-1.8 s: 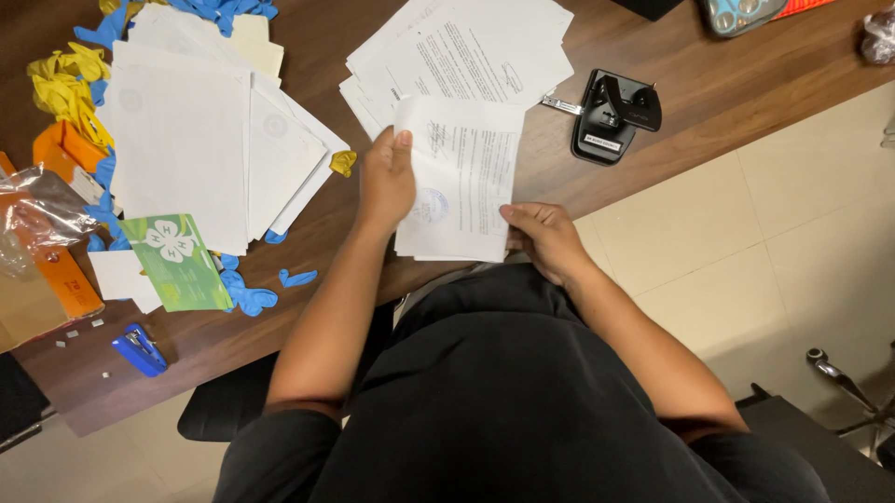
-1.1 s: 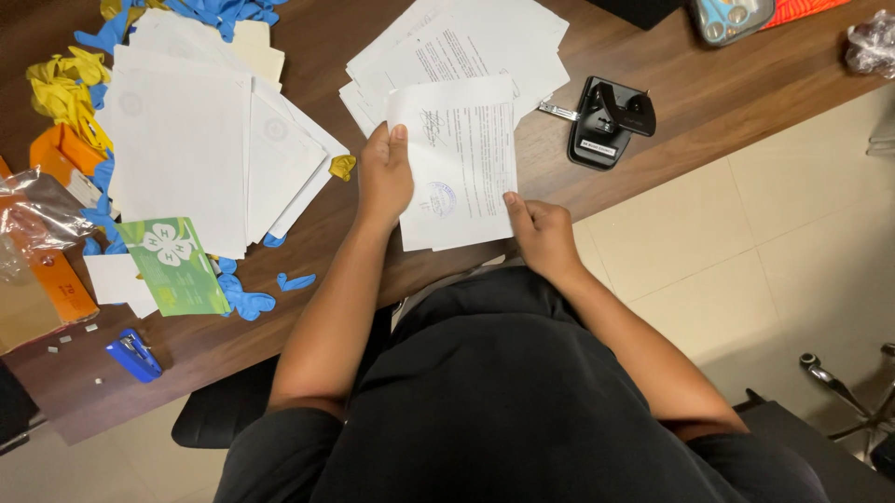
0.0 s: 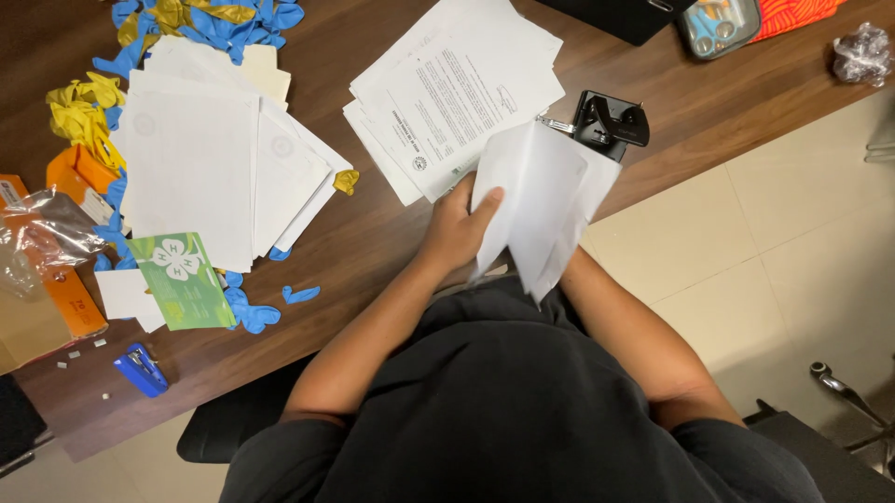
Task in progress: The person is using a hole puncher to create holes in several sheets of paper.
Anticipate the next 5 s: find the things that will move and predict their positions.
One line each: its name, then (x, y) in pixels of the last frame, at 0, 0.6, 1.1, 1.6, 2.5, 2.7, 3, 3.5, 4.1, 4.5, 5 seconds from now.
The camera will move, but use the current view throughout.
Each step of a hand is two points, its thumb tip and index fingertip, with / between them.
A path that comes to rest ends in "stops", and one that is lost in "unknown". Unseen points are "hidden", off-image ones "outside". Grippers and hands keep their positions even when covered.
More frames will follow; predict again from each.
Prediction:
white printed sheets with purple stamp: (538, 207) (553, 228) (569, 214) (586, 178) (551, 187) (536, 194) (508, 204) (530, 207) (563, 203) (567, 204) (576, 192)
left hand: (500, 191)/(494, 179) (495, 191)/(495, 190) (513, 166)/(513, 172) (535, 119)/(515, 137) (492, 125)/(490, 136) (495, 134)/(495, 144) (498, 152)/(499, 163) (497, 142)/(497, 151) (519, 125)/(513, 135) (522, 123)/(516, 124) (529, 116)/(524, 113)
right hand: (571, 160)/(531, 153) (657, 212)/(637, 193) (640, 199)/(636, 204) (651, 151)/(647, 155) (619, 193)/(614, 192) (617, 192)/(632, 176) (547, 170)/(554, 136) (559, 169)/(560, 178) (601, 170)/(605, 176) (596, 169)/(606, 174) (608, 153)/(619, 160)

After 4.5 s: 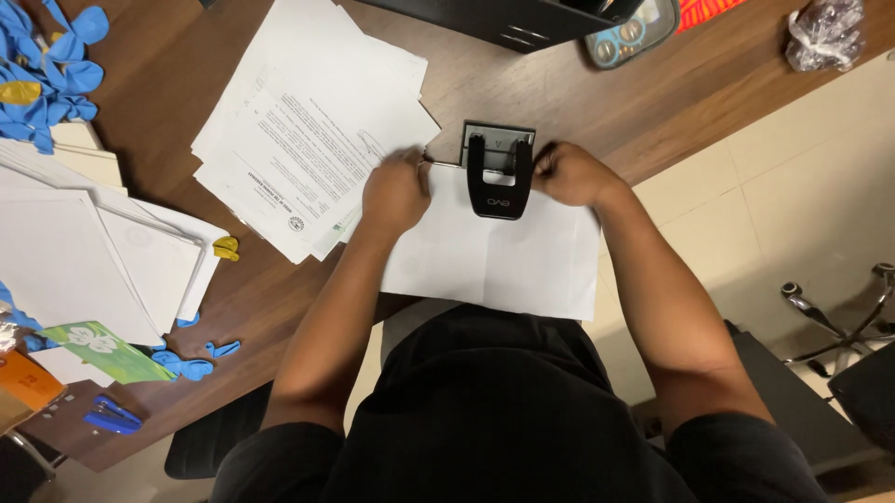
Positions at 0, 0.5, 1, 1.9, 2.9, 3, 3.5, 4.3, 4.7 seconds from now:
white printed sheets with purple stamp: (494, 240) (497, 238) (489, 231) (483, 225) (485, 218) (485, 218) (480, 220) (369, 244) (353, 284)
black two-hole puncher: (498, 168) (498, 168) (498, 168) (498, 168) (480, 168) (480, 169) (475, 165) (311, 436) (311, 436)
left hand: (425, 164)/(420, 163) (427, 164)/(423, 156) (422, 159)/(418, 157) (418, 149)/(414, 157) (417, 150)/(414, 158) (416, 151)/(415, 160) (422, 151)/(420, 157) (279, 227)/(288, 226) (266, 248)/(275, 241)
right hand: (528, 183)/(541, 185) (533, 176)/(546, 183) (530, 170)/(540, 179) (534, 160)/(536, 155) (440, 225)/(469, 241) (442, 225)/(472, 241) (463, 205)/(475, 217) (505, 208)/(496, 198) (414, 217)/(421, 191)

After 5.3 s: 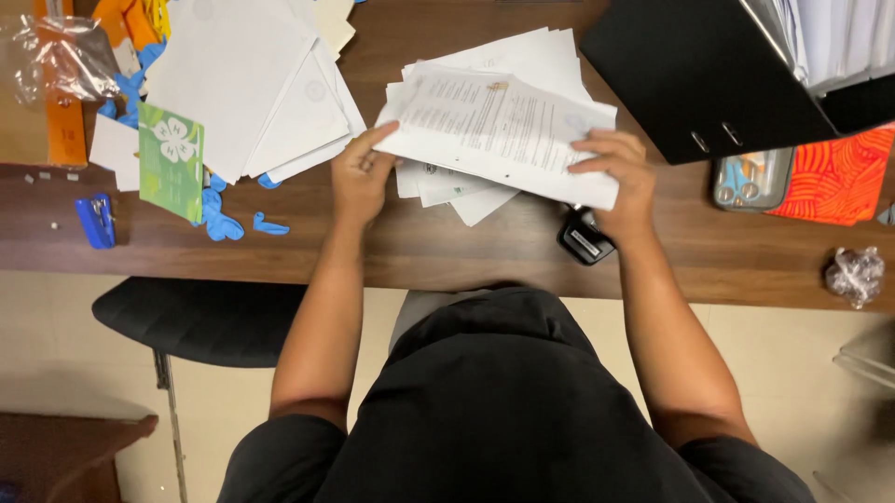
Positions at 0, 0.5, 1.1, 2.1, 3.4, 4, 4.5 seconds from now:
white printed sheets with purple stamp: (496, 133) (464, 176) (533, 121) (585, 113) stops
white sheets with yellow-green logo: (231, 77) (231, 77) (231, 77) (271, 61) (468, 186) (647, 247) (645, 257)
left hand: (393, 151)/(395, 123) (442, 156)/(444, 143) (469, 148)/(460, 114) (312, 137)/(281, 108) (430, 182)/(442, 149) (554, 216)/(558, 203) (598, 213)/(593, 199)
right hand: (569, 180)/(572, 170) (477, 244)/(474, 212) (553, 143)/(557, 138) (327, 26)/(348, 4) (552, 142)/(526, 132) (745, 305)/(729, 262) (695, 293)/(689, 279)

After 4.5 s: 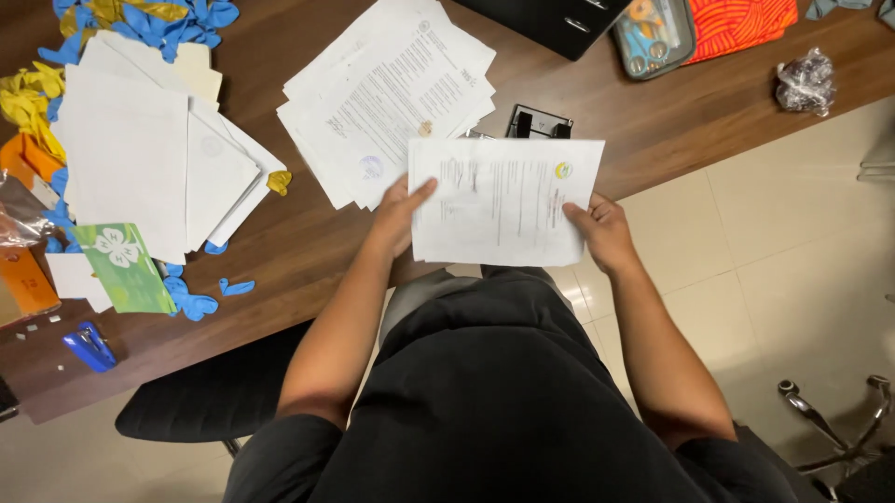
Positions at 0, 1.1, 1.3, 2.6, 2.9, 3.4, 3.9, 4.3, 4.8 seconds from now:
white sheets with yellow-green logo: (501, 201) (486, 217) (485, 224) (515, 253) (471, 255) (438, 217) (427, 211) (434, 212) (425, 228)
left hand: (434, 185)/(433, 174) (487, 197)/(474, 189) (489, 194)/(467, 162) (486, 164)/(487, 189) (443, 151)/(464, 161) (462, 202)/(422, 178) (459, 212)/(430, 184) (461, 217)/(430, 184) (448, 221)/(453, 197)
right hand: (565, 209)/(558, 199) (581, 174)/(540, 164) (558, 186)/(547, 165) (601, 148)/(582, 188) (612, 158)/(541, 172) (497, 194)/(491, 194) (504, 193)/(499, 186) (500, 204)/(511, 185) (500, 214)/(505, 186)

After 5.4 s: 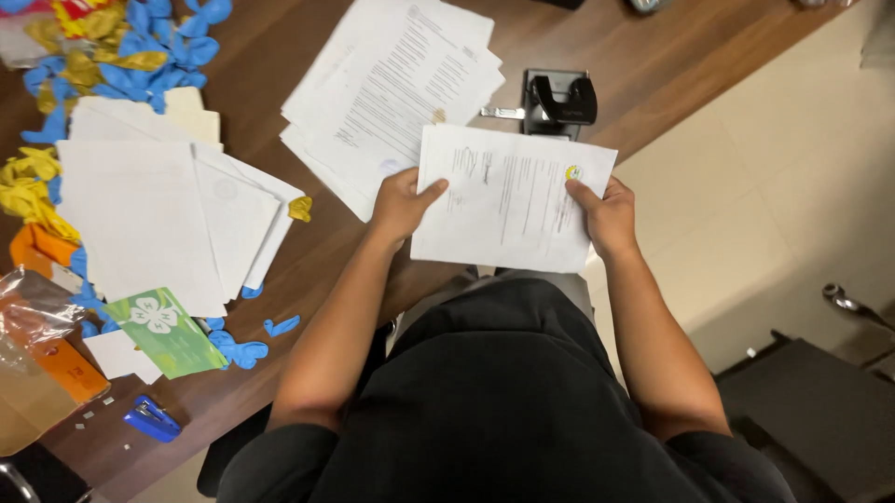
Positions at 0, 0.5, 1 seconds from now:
white sheets with yellow-green logo: (510, 198) (535, 159) (530, 157)
left hand: (447, 182)/(445, 175) (469, 142)/(466, 148) (466, 133)/(463, 141)
right hand: (571, 185)/(570, 179) (597, 129)/(593, 139) (594, 123)/(591, 128)

